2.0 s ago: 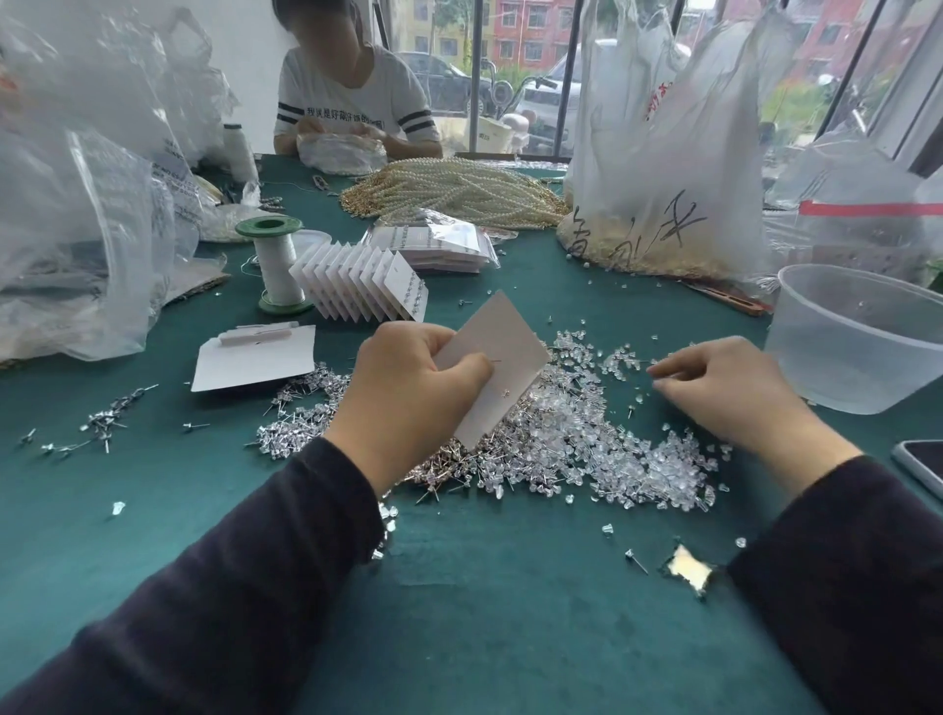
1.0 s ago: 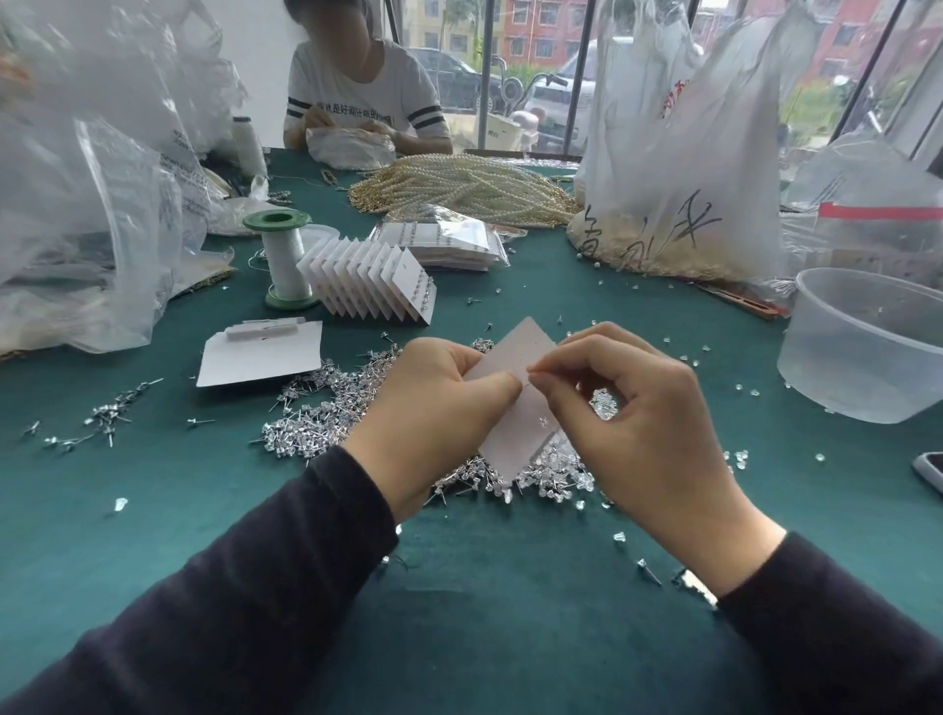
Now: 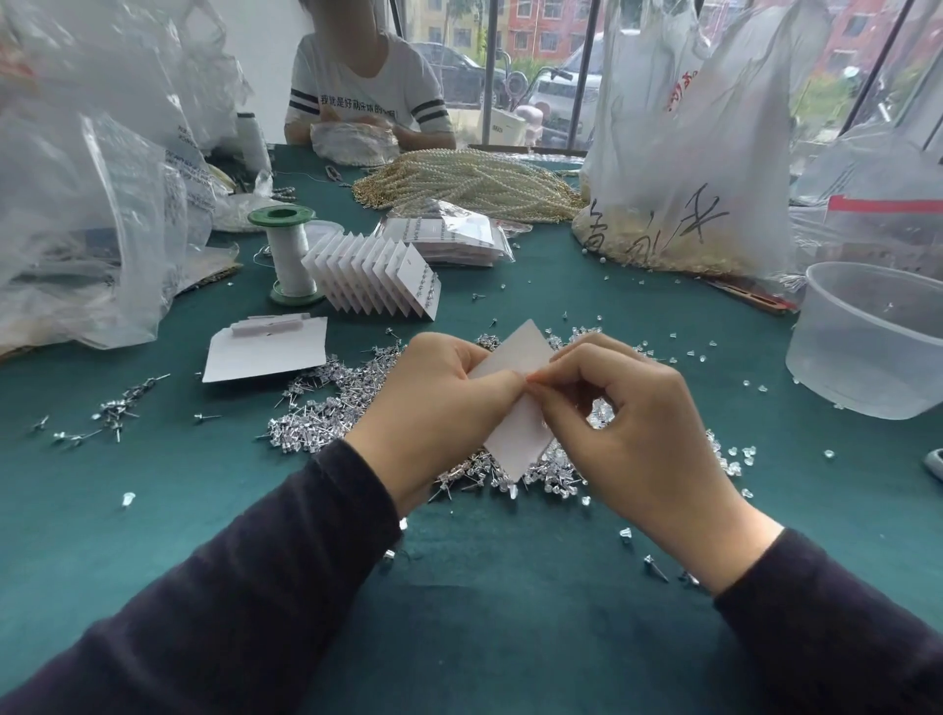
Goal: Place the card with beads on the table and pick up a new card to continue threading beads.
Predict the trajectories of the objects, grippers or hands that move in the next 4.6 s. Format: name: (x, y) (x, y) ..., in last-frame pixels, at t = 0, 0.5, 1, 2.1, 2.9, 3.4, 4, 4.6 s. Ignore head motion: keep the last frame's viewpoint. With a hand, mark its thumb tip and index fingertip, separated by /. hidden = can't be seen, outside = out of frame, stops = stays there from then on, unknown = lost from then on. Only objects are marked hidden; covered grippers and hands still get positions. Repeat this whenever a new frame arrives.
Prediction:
white earring display card: (520, 395) (522, 398) (662, 292) (623, 329) (586, 368) (595, 363) (619, 358) (614, 352)
left hand: (522, 377)/(528, 407) (523, 386)/(515, 417) (544, 339)/(524, 285) (533, 361)/(534, 362) (538, 362)/(517, 326) (538, 344)/(547, 288) (585, 402)/(583, 283) (540, 386)/(551, 364)
right hand: (531, 388)/(532, 398) (536, 395)/(534, 404) (659, 301)/(663, 300) (659, 360)/(575, 327) (567, 372)/(524, 346) (572, 368)/(525, 341) (591, 358)/(555, 342) (550, 379)/(547, 367)

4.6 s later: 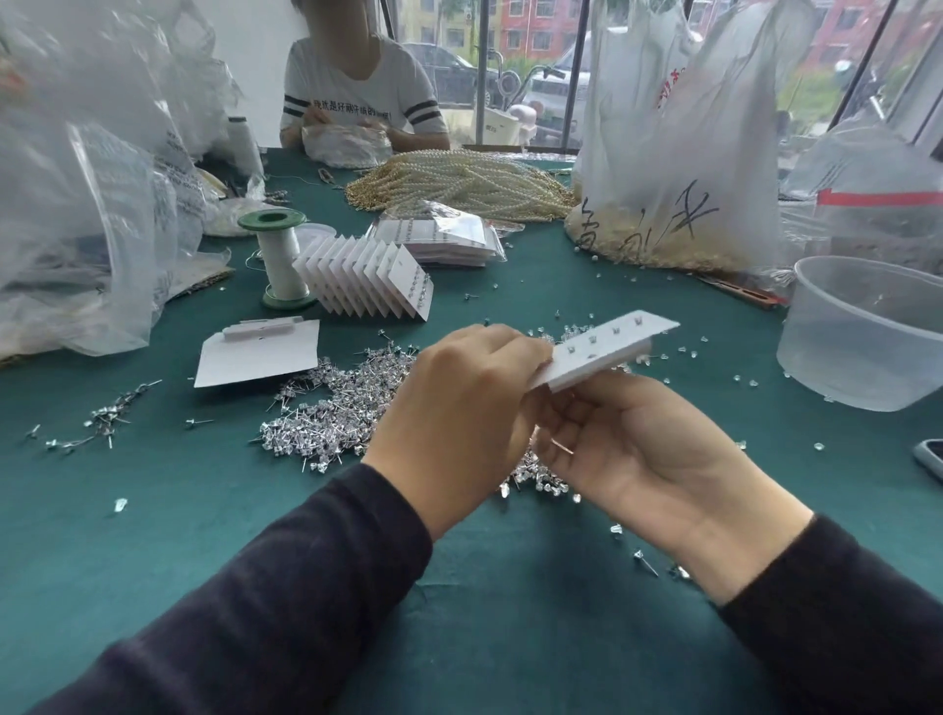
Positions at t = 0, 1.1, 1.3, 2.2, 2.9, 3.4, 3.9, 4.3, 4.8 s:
white earring display card: (601, 349) (519, 335) (527, 343) (521, 351) (521, 350) (519, 361) (629, 306) (602, 348) (578, 371)
left hand: (529, 385)/(540, 363) (506, 354)/(512, 366) (517, 366)/(523, 373) (511, 374)/(534, 394) (521, 361)/(537, 388) (511, 369)/(514, 410) (530, 428)/(524, 419) (525, 370)/(511, 389) (530, 361)/(528, 343)
right hand: (538, 378)/(535, 366) (695, 403)/(688, 420) (589, 342)/(589, 342) (524, 376)/(522, 382) (534, 373)/(531, 374) (524, 390)/(523, 398) (631, 297)/(634, 294) (607, 325)/(589, 310) (592, 342)/(548, 332)

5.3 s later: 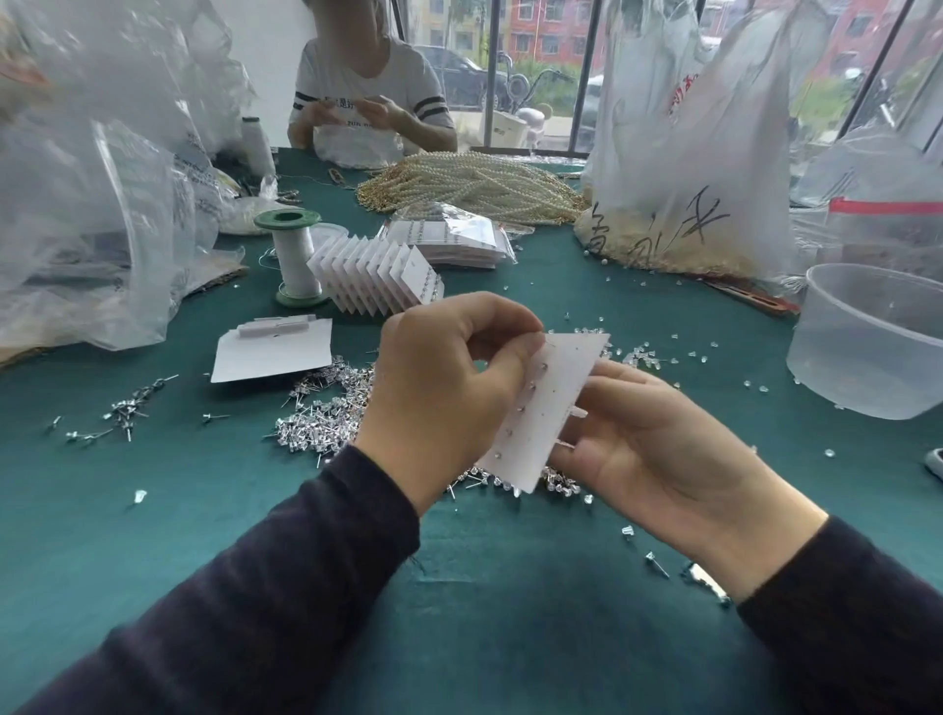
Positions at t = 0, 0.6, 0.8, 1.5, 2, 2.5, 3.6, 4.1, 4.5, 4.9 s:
white earring display card: (542, 408) (538, 412) (557, 378) (518, 374) (511, 401) (519, 413) (529, 429) (527, 435) (534, 425) (532, 426)
left hand: (539, 333)/(548, 327) (539, 345)/(552, 344) (599, 346)/(593, 343) (531, 328)/(539, 362) (522, 346)/(537, 366) (530, 363)/(547, 380) (538, 373)/(534, 412) (542, 380)/(553, 409) (550, 372)/(566, 401) (550, 366)/(561, 396)
right hand: (549, 388)/(505, 366) (539, 379)/(518, 381) (546, 365)/(532, 373) (616, 334)/(606, 348) (637, 417)/(639, 425) (627, 372)/(625, 373) (557, 383)/(549, 383) (545, 385)/(539, 382) (564, 369)/(560, 372) (564, 368)/(558, 372)

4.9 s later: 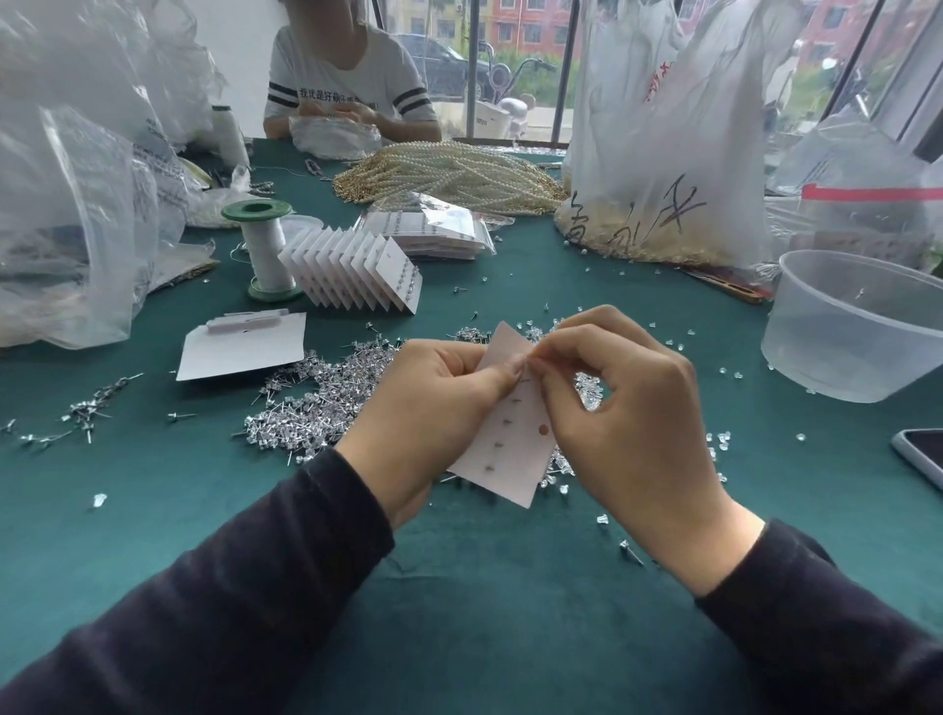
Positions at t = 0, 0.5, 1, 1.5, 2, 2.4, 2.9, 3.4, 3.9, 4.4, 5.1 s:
white earring display card: (507, 417) (503, 424) (600, 368) (577, 430) (439, 395) (375, 409) (388, 330) (337, 368) (348, 410) (384, 432) (403, 422)
left hand: (523, 356)/(536, 386) (520, 363)/(530, 397) (296, 397)/(291, 387) (310, 415)/(294, 403) (353, 328)/(339, 335) (411, 326)/(394, 322) (403, 322)/(410, 293) (326, 327)/(345, 321) (353, 377)/(363, 363) (398, 388)/(415, 373) (408, 364)/(418, 353)
right hand: (538, 357)/(531, 362) (533, 364)/(528, 370) (581, 341)/(557, 332) (591, 298)/(496, 363) (439, 350)/(425, 353) (394, 375)/(351, 358) (465, 285)/(372, 294) (381, 425)/(364, 419) (406, 375)/(398, 379) (411, 368)/(406, 372) (424, 353)/(414, 353)

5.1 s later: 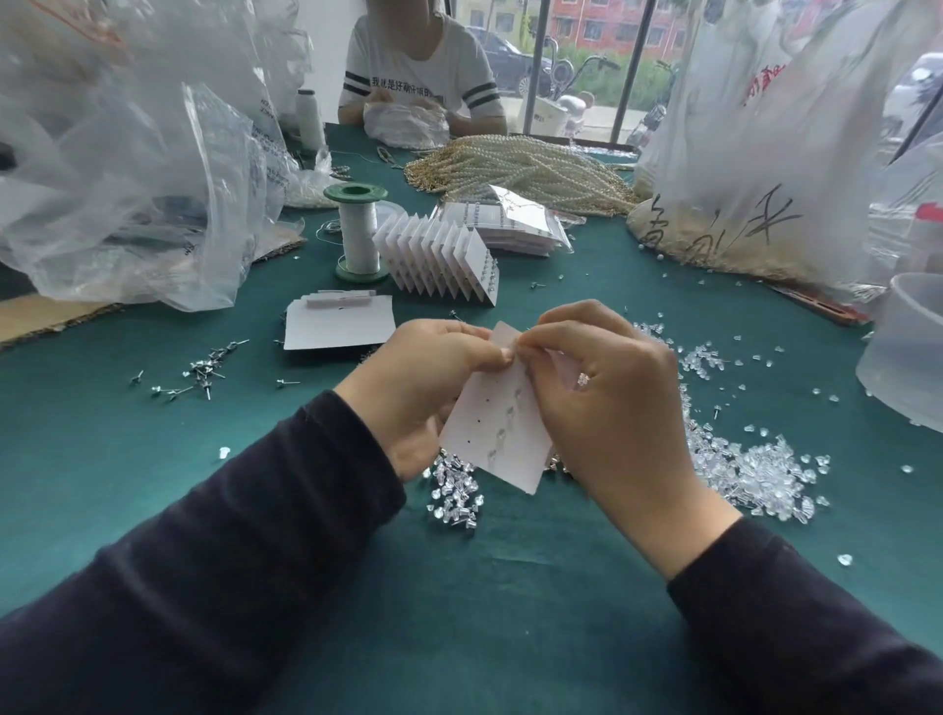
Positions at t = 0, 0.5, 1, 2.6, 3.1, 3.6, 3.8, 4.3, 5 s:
white earring display card: (504, 410) (510, 405) (508, 402) hidden (586, 375) (577, 380) (574, 381) (570, 383) (549, 390)
left hand: (514, 354)/(522, 344) (526, 327)/(535, 358) (524, 322)/(528, 364) (397, 395)/(397, 393) (409, 390)/(403, 395) (491, 329)/(487, 331) (518, 353)/(516, 352) (515, 349)/(519, 345) (538, 345)/(531, 365)

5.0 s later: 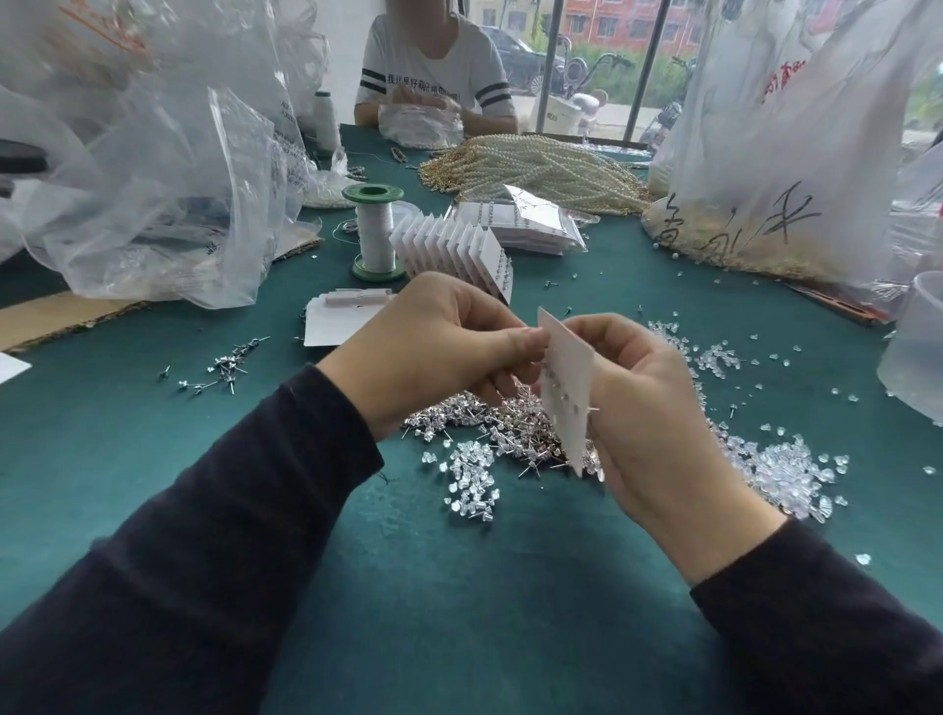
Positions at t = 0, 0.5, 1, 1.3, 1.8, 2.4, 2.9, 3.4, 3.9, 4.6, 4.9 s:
white earring display card: (566, 388) (509, 376) (467, 344) (464, 346) (531, 396) (526, 399) (529, 401) (519, 404) (519, 412) (599, 326) (635, 326)
left hand: (555, 343)/(548, 363) (490, 355)/(498, 355) (445, 329)/(455, 326) (443, 331)/(450, 328) (522, 361)/(525, 369) (521, 360)/(531, 377) (533, 341)/(548, 367) (524, 346)/(533, 373) (525, 347)/(522, 383) (441, 386)/(439, 382) (441, 384)/(441, 384)
right hand: (537, 343)/(540, 347) (526, 326)/(536, 317) (456, 486)/(449, 492) (469, 449)/(472, 453) (538, 338)/(539, 334) (526, 354)/(528, 353) (527, 348)/(532, 350) (539, 354)/(539, 359) (536, 363)/(535, 370) (600, 279)/(599, 275) (610, 322)/(582, 274)

